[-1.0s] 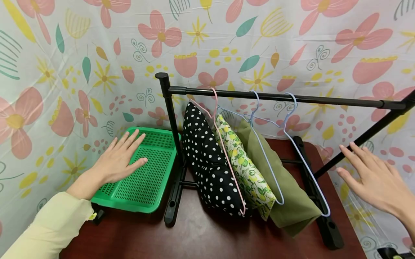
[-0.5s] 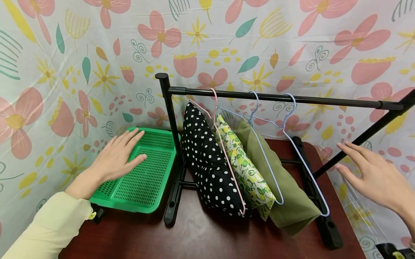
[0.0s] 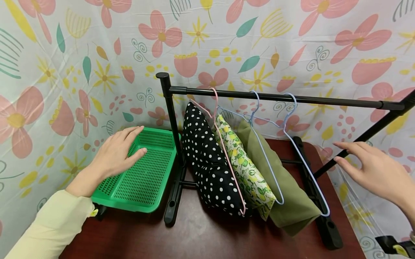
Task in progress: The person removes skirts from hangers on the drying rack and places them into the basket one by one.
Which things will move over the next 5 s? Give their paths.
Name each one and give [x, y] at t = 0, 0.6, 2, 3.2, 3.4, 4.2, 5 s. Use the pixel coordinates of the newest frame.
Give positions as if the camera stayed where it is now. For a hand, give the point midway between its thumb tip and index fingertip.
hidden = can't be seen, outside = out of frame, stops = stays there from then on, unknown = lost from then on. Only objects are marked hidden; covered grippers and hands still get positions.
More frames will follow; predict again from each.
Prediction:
left hand: [151, 138] [153, 136] [166, 139] [178, 146] [179, 147] [183, 146] [187, 148]
right hand: [343, 152] [330, 147] [280, 131] [237, 125] [232, 124] [219, 122] [217, 120]

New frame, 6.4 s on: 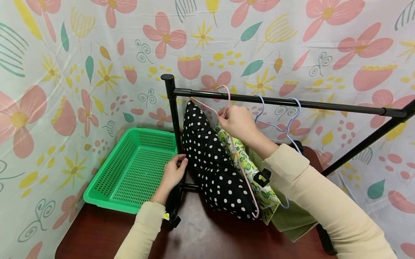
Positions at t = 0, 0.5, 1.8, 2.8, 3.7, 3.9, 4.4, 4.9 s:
black polka-dot skirt: [215, 167] [217, 166] [220, 164] [220, 166] [213, 164] [211, 163] [207, 160] [202, 158]
pink hanger: [230, 142] [234, 141] [244, 143] stops
left hand: [193, 157] [197, 157] [203, 163] [205, 150] [195, 144] [189, 142] [178, 138] [166, 137]
right hand: [225, 118] [235, 122] [242, 121] [242, 118] [243, 124] [242, 125] [242, 125] [246, 126]

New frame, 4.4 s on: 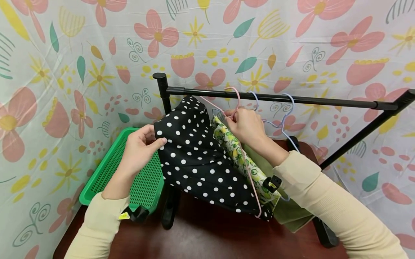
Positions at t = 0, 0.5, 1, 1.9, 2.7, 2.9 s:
black polka-dot skirt: [202, 158] [197, 157] [193, 155] [189, 154] [187, 150] [178, 147]
left hand: [172, 137] [160, 137] [151, 132] [136, 116] [126, 110] [123, 105]

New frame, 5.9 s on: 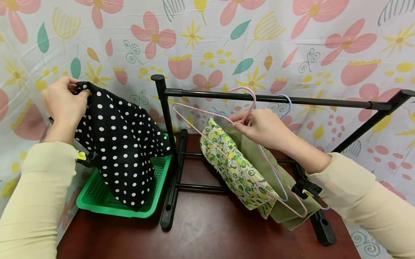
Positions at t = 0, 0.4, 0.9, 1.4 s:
black polka-dot skirt: [122, 144] [128, 149] [132, 156] [142, 163]
pink hanger: [238, 142] [244, 141] [254, 137] [277, 132]
left hand: [92, 86] [103, 101] [111, 122] [129, 145]
right hand: [240, 125] [240, 124] [253, 119] [275, 117]

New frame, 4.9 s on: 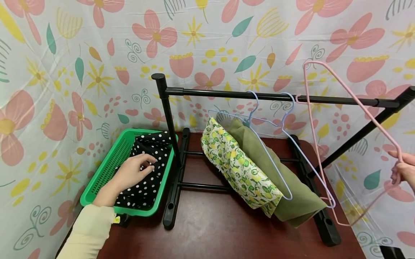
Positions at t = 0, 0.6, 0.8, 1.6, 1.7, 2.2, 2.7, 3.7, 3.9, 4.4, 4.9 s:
pink hanger: [360, 150] [356, 164] [353, 170] [353, 181] [352, 179] [343, 167] [335, 156] [326, 144] [322, 143] [316, 145] [311, 145]
left hand: [162, 165] [167, 163] [167, 163] [169, 162] [170, 162] [174, 161] [179, 159] [186, 155] [186, 156] [186, 156] [190, 157]
right hand: [398, 157] [393, 169] [390, 174] [374, 164] [372, 161] [359, 148] [349, 136] [330, 120] [326, 120] [319, 121] [314, 124]

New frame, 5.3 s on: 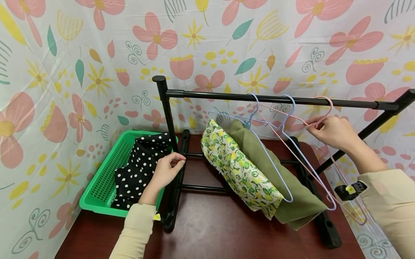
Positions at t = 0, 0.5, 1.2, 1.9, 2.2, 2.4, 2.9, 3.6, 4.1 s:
right hand: [314, 126] [314, 128] [324, 130] [305, 129] [289, 128] [283, 128] [267, 126] [257, 128] [255, 128]

